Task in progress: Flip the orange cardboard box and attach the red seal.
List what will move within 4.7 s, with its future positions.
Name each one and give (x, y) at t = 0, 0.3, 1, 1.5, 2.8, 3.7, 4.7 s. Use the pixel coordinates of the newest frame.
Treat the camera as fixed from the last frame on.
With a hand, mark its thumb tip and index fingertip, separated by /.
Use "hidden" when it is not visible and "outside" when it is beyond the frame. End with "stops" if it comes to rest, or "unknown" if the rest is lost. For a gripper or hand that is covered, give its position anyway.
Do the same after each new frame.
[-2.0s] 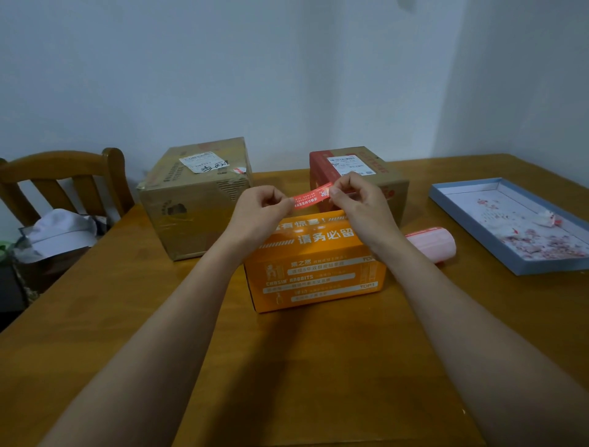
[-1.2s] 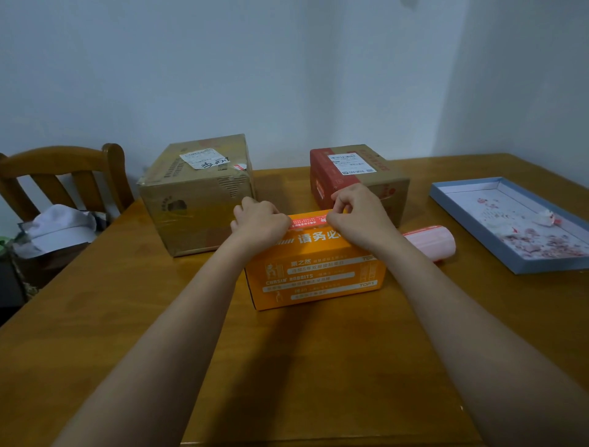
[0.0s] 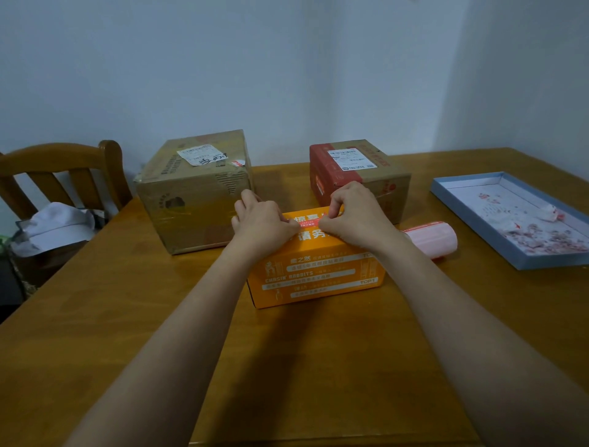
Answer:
left hand: (298, 216)/(282, 221) (300, 218)/(276, 219) (283, 219)/(279, 206) (286, 208)/(277, 206) (279, 214)/(281, 207) (278, 221)/(278, 208) (251, 204)/(249, 223)
right hand: (318, 220)/(328, 221) (316, 219)/(327, 219) (338, 204)/(341, 184) (296, 208)/(324, 196) (317, 205)/(323, 193) (338, 211)/(330, 184) (377, 225)/(376, 202)

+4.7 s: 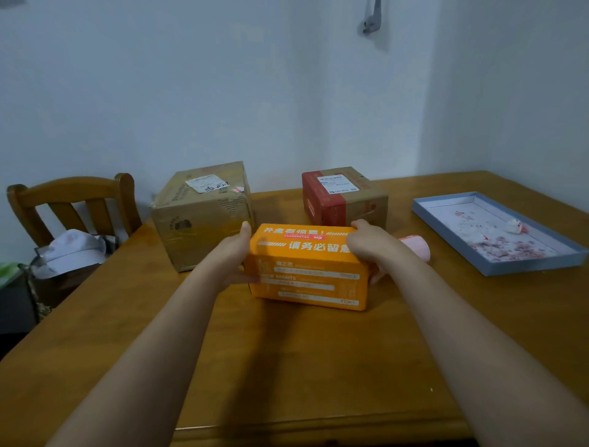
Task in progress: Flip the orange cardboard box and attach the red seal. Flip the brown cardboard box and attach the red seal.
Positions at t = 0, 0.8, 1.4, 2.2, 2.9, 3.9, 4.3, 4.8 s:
orange cardboard box: (308, 265) (297, 227) (288, 220) (295, 213) (284, 207) (282, 200) stops
large brown cardboard box with yellow tape: (203, 216) (203, 216) (203, 216) (203, 216) (203, 216) (205, 215) (215, 236) (248, 261)
left hand: (249, 223)/(248, 240) (298, 227)/(283, 217) (286, 217)/(276, 231) (276, 218)/(278, 227) (269, 215)/(275, 225) (168, 189)/(140, 189) (159, 200)/(151, 213) (226, 237)/(202, 244)
right hand: (356, 238)/(356, 219) (315, 221)/(329, 231) (312, 200)/(308, 206) (318, 226)/(319, 220) (304, 232)/(309, 221) (228, 211)/(243, 199) (265, 193)/(266, 204) (308, 204)/(319, 206)

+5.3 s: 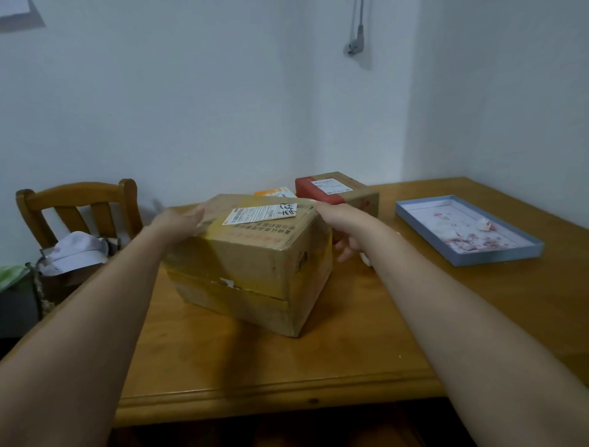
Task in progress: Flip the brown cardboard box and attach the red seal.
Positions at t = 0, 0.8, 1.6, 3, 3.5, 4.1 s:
large brown cardboard box with yellow tape: (253, 261) (262, 238) (267, 257) (257, 252) stops
roll of red seal stickers: (366, 258) (366, 258) (366, 258) (391, 245) (385, 248) (394, 254)
left hand: (213, 202)/(176, 224) (164, 193)/(173, 217) (187, 209)/(189, 210) (401, 265)/(382, 241) (381, 262)/(370, 247) (385, 262)/(371, 243)
right hand: (315, 205)/(328, 215) (366, 161)/(363, 183) (332, 198)/(331, 202) (417, 258)/(414, 244) (408, 263)/(403, 244) (410, 251)/(412, 238)

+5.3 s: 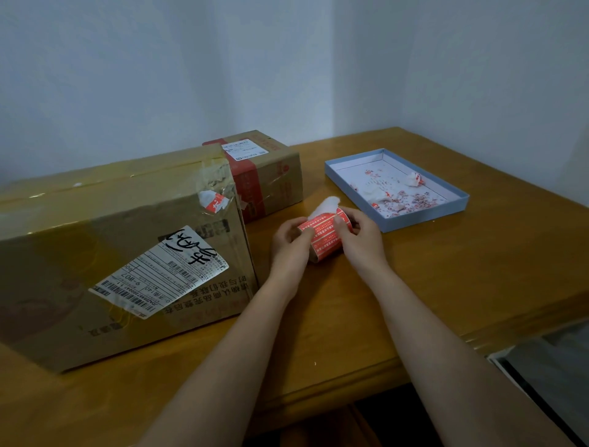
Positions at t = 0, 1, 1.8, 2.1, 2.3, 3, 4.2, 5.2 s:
roll of red seal stickers: (324, 234) (322, 233) (311, 226) stops
left hand: (311, 222)/(307, 214) (317, 232)/(294, 225) (317, 234)/(295, 219) (315, 239)/(294, 220) (316, 239)/(295, 222) (316, 239)/(296, 221) (312, 240)/(293, 220) (311, 242)/(293, 220)
right hand: (337, 214)/(339, 204) (333, 238)/(340, 210) (315, 232)/(316, 227) (313, 235)/(312, 230) (315, 236)/(315, 230) (316, 237)/(316, 231) (313, 239)/(314, 233) (311, 237)/(314, 232)

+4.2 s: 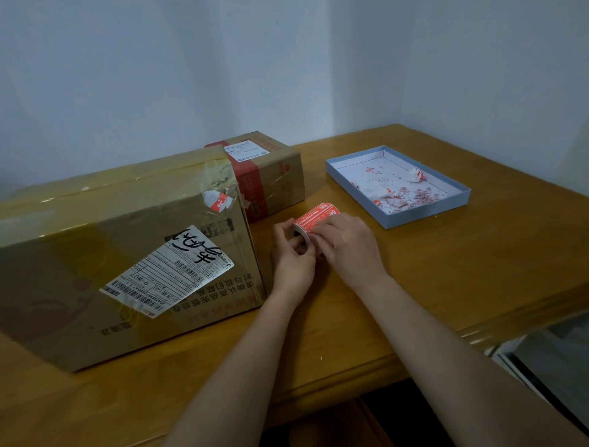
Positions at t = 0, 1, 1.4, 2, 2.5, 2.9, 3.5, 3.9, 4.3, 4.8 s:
red seal sticker: hidden hidden hidden hidden (313, 228) (321, 224) (336, 208) (345, 203) (363, 186) (344, 194)
right hand: (315, 237)/(316, 230) (313, 234)/(316, 230) (317, 233)/(319, 232) (313, 233)/(316, 230) (318, 233)/(319, 230) (326, 225)/(325, 223) (354, 207)/(350, 207) (363, 203)/(359, 200) (374, 201)/(370, 198) (358, 203)/(355, 201)

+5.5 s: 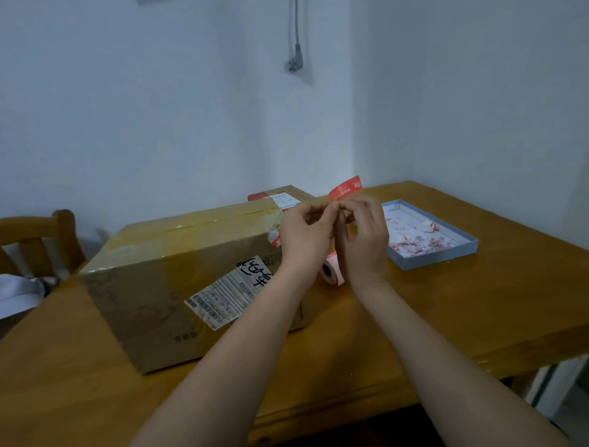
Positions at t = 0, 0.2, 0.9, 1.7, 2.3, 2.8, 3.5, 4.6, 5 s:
red seal sticker: (345, 189) (322, 175) (223, 180) (191, 206) (194, 221) (196, 226) stops
left hand: (333, 203)/(338, 207) (306, 190)/(317, 196) (198, 186)/(205, 193) (166, 206)/(165, 215) (174, 216)/(174, 224) (180, 219)/(176, 231) (180, 222)/(177, 231) (159, 220)/(178, 207) (158, 229)/(183, 223)
right hand: (341, 206)/(340, 204) (320, 195)/(319, 190) (243, 171)/(247, 176) (213, 192)/(217, 202) (212, 210)/(221, 217) (214, 216)/(219, 221) (212, 219)/(220, 221) (224, 212)/(206, 207) (227, 216)/(210, 221)

